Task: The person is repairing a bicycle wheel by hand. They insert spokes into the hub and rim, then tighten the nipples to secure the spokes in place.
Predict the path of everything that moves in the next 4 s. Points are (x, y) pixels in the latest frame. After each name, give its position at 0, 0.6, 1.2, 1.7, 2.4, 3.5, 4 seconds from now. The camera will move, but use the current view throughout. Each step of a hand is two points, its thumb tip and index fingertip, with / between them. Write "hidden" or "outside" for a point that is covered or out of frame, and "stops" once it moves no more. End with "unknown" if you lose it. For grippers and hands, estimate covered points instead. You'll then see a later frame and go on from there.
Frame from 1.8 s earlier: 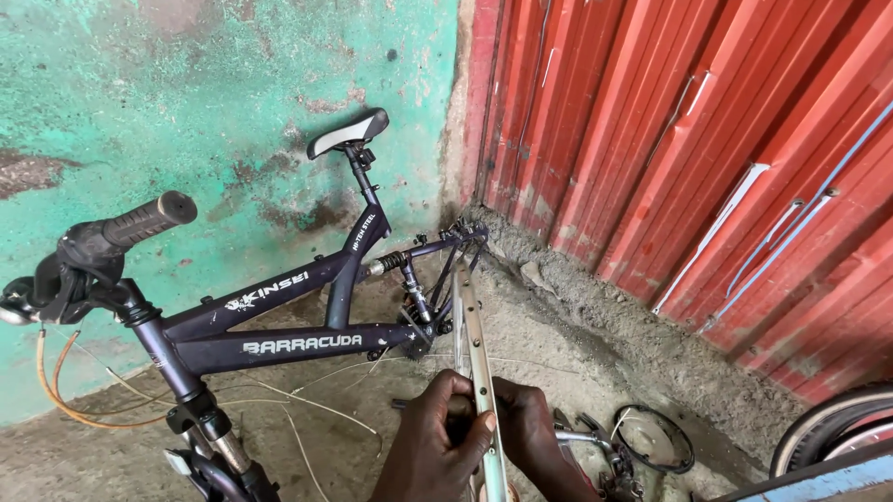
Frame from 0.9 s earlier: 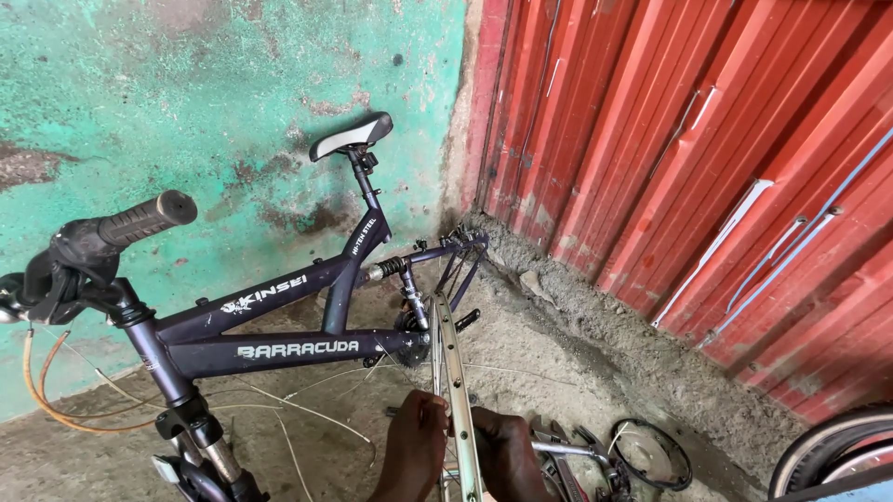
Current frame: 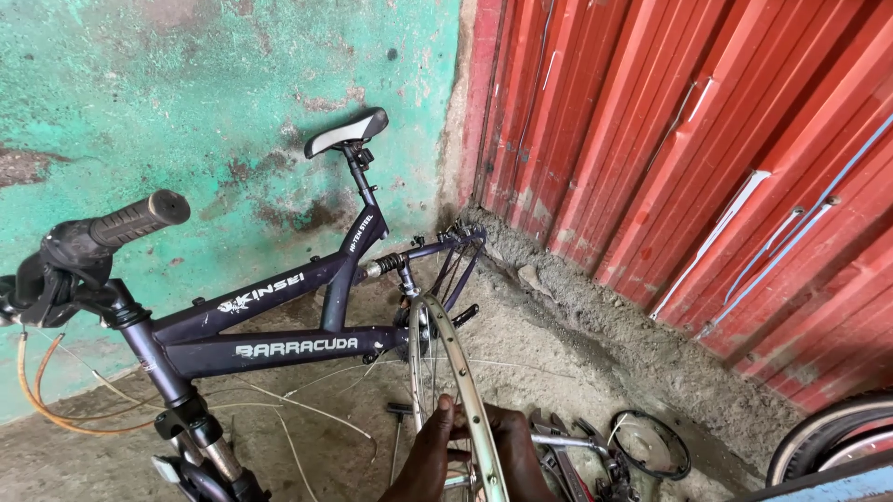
silver spoked bicycle wheel without tire: (452, 416) (449, 441) (450, 445) (453, 436) (449, 442) (438, 445) (433, 442)
left hand: (440, 403)/(475, 407) (446, 411)/(472, 428) (444, 405)/(452, 438) (440, 389)/(473, 426) (438, 380)/(425, 360) (429, 355)/(424, 375) (433, 357)/(432, 374)
right hand: (472, 409)/(452, 430) (464, 414)/(446, 431) (463, 429)/(452, 445) (461, 420)/(461, 431) (484, 385)/(470, 389) (460, 396)/(452, 423) (458, 396)/(452, 420)

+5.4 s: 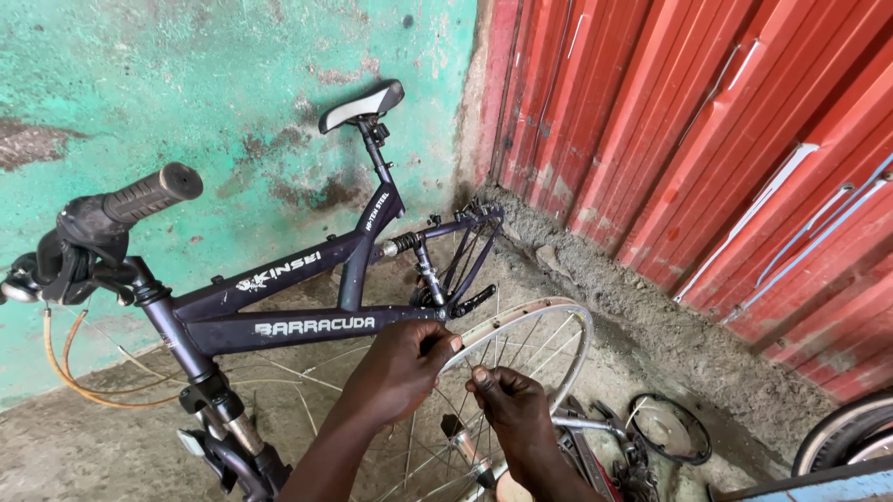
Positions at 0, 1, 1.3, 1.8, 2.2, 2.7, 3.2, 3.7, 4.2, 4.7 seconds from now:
silver spoked bicycle wheel without tire: (460, 424) (446, 438) (449, 434) (454, 421) (461, 424) (451, 450) (476, 467) (483, 467) (479, 473) (476, 458)
left hand: (454, 345)/(447, 371) (467, 479)/(462, 461) outside/(446, 488) (470, 490)/(456, 430) outside/(462, 451) outside/(510, 476) outside outside outside/(527, 501) outside/(521, 485)
right hand: (475, 370)/(470, 396) (489, 358)/(483, 377) (484, 355)/(479, 376) (481, 334)/(474, 359) (490, 331)/(483, 345) (544, 312)/(525, 327) (537, 339)/(530, 333) (551, 337)/(536, 345) (567, 334)/(547, 340) (572, 335)/(548, 336)

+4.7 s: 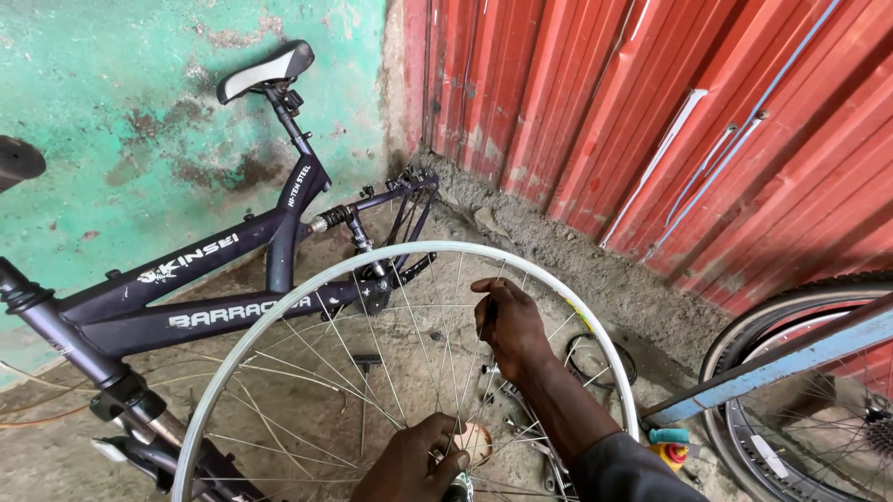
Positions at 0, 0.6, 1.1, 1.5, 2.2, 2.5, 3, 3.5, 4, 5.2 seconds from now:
silver spoked bicycle wheel without tire: (413, 416) (420, 411) (420, 409) (420, 407) (420, 406) (420, 406) (419, 405) (408, 394) (361, 378) (379, 377)
left hand: (459, 461)/(460, 434) (459, 455)/(459, 442) (457, 452)/(460, 438) (457, 450)/(457, 444) (452, 446)/(451, 442) (452, 446)/(451, 440) (452, 444)/(449, 439) (439, 427)/(439, 431) (422, 409)/(413, 380) (321, 311)/(345, 310)
right hand: (498, 285)/(475, 288) (491, 290)/(472, 298) (490, 290)/(471, 299) (487, 293)/(469, 301) (482, 293)/(464, 304) (481, 296)/(463, 307) (479, 295)/(463, 306) (435, 325)/(421, 343) (406, 333)/(395, 341) (391, 353)/(395, 363)

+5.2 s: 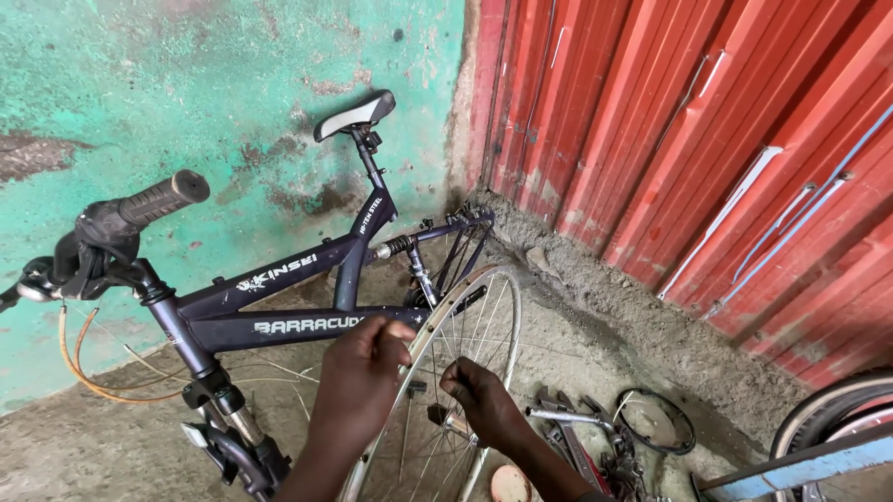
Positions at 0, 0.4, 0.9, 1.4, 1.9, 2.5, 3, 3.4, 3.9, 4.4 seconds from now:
silver spoked bicycle wheel without tire: (435, 404) (448, 406) (459, 413) (455, 422) (456, 427) (447, 432) stops
left hand: (395, 337)/(414, 338) (453, 372)/(458, 385) (451, 381)/(459, 399) (424, 385)/(438, 401) (445, 394)/(470, 395) (457, 404)/(468, 422) (471, 428)/(470, 426) (472, 421)/(484, 423) (471, 417)/(485, 417) (476, 425)/(472, 433)
right hand: (446, 384)/(448, 394) (452, 384)/(450, 394) (466, 375)/(446, 413) (444, 391)/(441, 405) (444, 394)/(445, 396) (443, 401)/(443, 402) (456, 416)/(462, 397) (492, 412)/(491, 404) (485, 412)/(480, 402) (452, 418)/(462, 411)

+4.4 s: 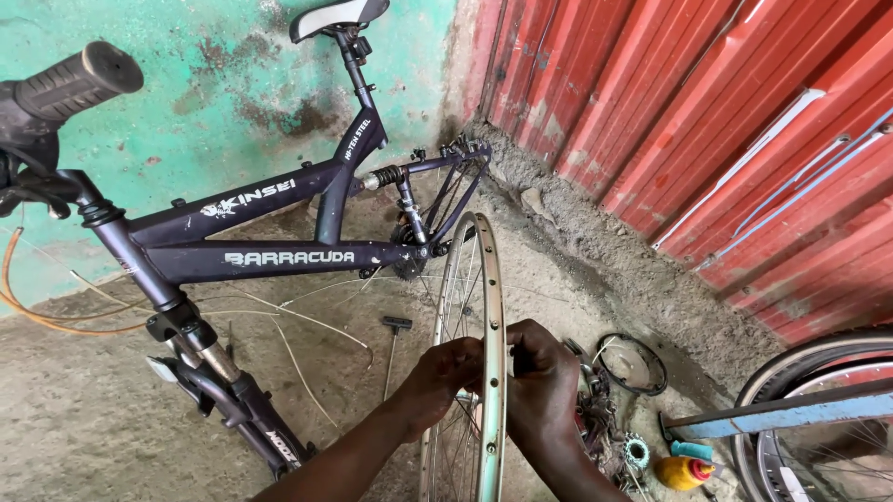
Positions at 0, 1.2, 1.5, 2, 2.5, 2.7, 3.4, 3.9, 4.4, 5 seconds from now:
silver spoked bicycle wheel without tire: (466, 374) (469, 363) (469, 360) (467, 356) (464, 351) (463, 352) (446, 368) (446, 367) (439, 354) (432, 349)
left hand: (490, 365)/(486, 373) (463, 328)/(483, 354) (475, 329)/(480, 354) (478, 338)/(477, 374) (477, 338)/(484, 358) (471, 332)/(478, 363) (452, 320)/(468, 338) (464, 319)/(480, 339) (415, 276)/(425, 292) (418, 272)/(423, 232)
right hand: (473, 358)/(486, 351) (469, 371)/(473, 362) (472, 372)/(471, 358) (478, 364)/(480, 374) (477, 372)/(481, 380) (474, 387)/(477, 382) (475, 355)/(467, 343) (469, 362)/(453, 333) (465, 333)/(463, 340) (462, 320)/(457, 332)

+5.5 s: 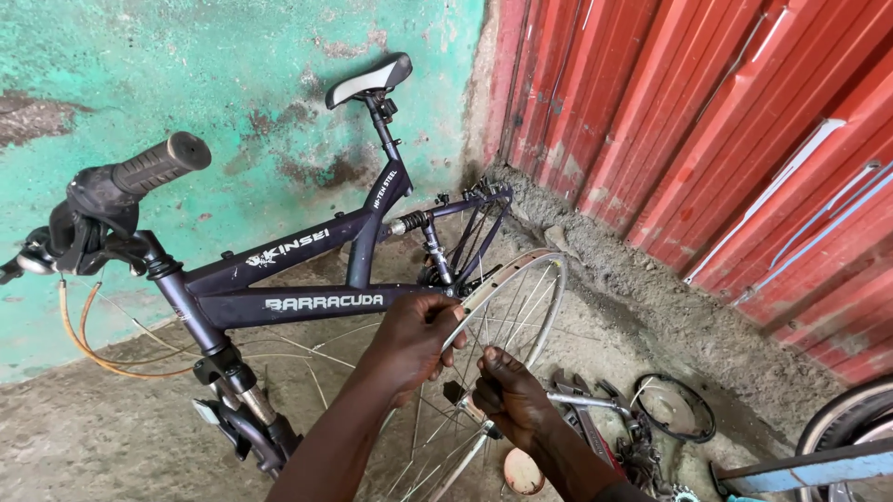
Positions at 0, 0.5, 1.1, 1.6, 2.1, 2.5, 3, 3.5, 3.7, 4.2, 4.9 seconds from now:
silver spoked bicycle wheel without tire: (463, 390) (464, 392) (464, 392) (466, 394) (451, 398) (447, 399) (446, 398) (441, 400) (444, 398) (461, 396) (473, 382)
left hand: (461, 314)/(471, 317) (460, 319)/(468, 325) (462, 320)/(466, 325) (469, 332)/(471, 335) (487, 415)/(490, 429) (464, 375)/(461, 363) (480, 345)/(479, 340) (455, 326)/(466, 337) (460, 327)/(471, 339) (481, 323)/(491, 336) (484, 320)/(487, 329)
right hand: (489, 351)/(484, 366) (491, 354)/(486, 370) (492, 354)/(487, 367) (496, 354)/(491, 370) (485, 353)/(485, 353) (483, 344)/(478, 357) (473, 344)/(461, 348) (475, 357)/(473, 360) (478, 372)/(478, 365) (490, 381)/(493, 389) (461, 368)/(463, 385)

